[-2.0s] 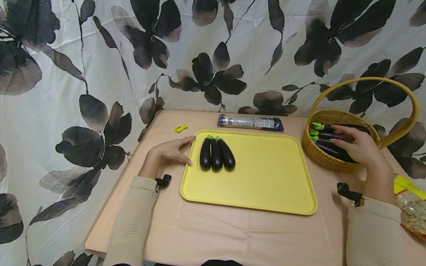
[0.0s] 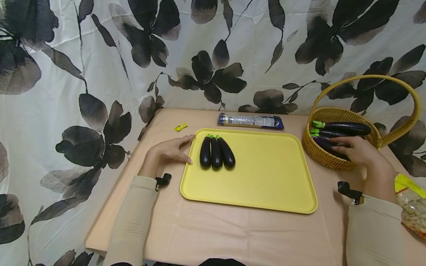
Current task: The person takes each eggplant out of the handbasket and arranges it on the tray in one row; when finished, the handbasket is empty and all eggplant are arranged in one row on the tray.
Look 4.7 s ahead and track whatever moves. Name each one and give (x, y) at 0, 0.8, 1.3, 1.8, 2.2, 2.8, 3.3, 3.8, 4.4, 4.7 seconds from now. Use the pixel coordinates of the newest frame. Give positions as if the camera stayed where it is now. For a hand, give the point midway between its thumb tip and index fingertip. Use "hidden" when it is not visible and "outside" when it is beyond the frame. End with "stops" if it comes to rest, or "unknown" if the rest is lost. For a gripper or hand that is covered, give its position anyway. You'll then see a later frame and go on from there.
slender eggplant with purple stem: (332, 142) (331, 131) (320, 126) (295, 127) (282, 133) (265, 143) (255, 148) (250, 152) (248, 155) (244, 154)
right hand: (333, 143) (334, 129) (325, 126) (298, 125) (282, 131) (267, 142) (256, 148) (249, 151) (245, 153) (240, 152)

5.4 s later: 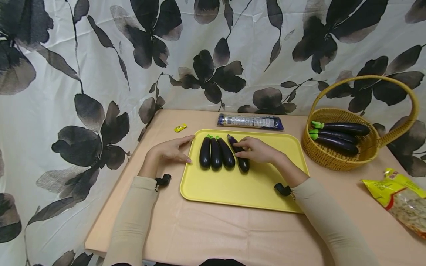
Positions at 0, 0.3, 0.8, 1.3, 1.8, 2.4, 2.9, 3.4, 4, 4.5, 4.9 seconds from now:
right hand: (234, 150) (233, 151) (237, 145) (263, 128) (289, 122) (320, 120) (329, 123) (330, 132) (331, 140) (330, 137) (335, 130)

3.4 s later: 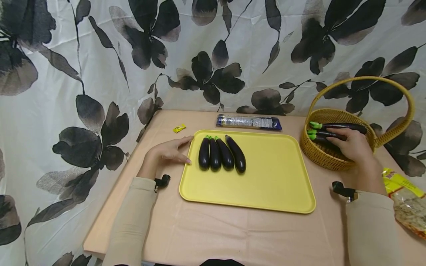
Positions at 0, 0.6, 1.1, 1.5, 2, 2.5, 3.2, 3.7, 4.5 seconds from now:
dark eggplant with green stem: (329, 143) (332, 148) (332, 147) (333, 143) (330, 135) (321, 132) (298, 134) (283, 139) (262, 150)
right hand: (328, 132) (328, 140) (327, 137) (332, 130) (331, 124) (324, 122) (300, 124) (282, 129) (257, 141)

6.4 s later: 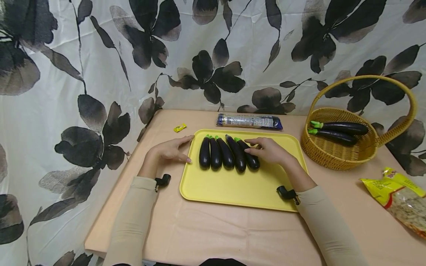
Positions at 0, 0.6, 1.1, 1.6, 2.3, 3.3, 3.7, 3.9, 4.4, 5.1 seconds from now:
right hand: (244, 145) (266, 129) (290, 120) (318, 116) (328, 119) (330, 132) (330, 137) (331, 137) (327, 137) (335, 121)

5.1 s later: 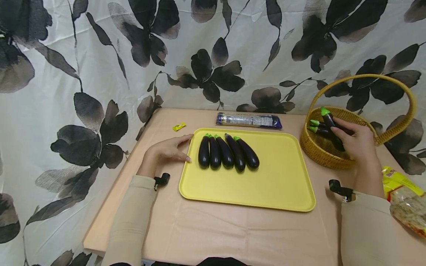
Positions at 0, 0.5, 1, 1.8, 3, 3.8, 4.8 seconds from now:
dark eggplant with green stem: (335, 131) (322, 131) (316, 129) (295, 132) (269, 149) (263, 151) (262, 152)
right hand: (335, 121) (321, 122) (315, 121) (292, 124) (262, 142) (258, 145) (269, 131)

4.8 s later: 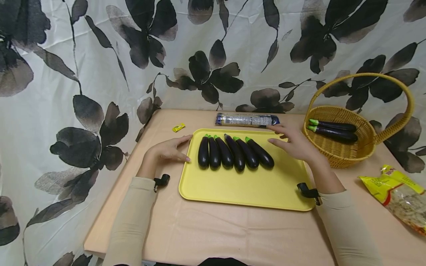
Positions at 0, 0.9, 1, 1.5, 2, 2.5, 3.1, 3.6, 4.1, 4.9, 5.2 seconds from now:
dark eggplant with green stem: (335, 134) (335, 134) (335, 134) (335, 134) (328, 134) (328, 138) (327, 138) (323, 144) (325, 142) (315, 142) (310, 139)
right hand: (268, 133) (308, 116) (310, 116) (322, 118) (329, 127) (328, 132) (322, 132) (324, 128) (328, 123) (319, 121) (314, 122)

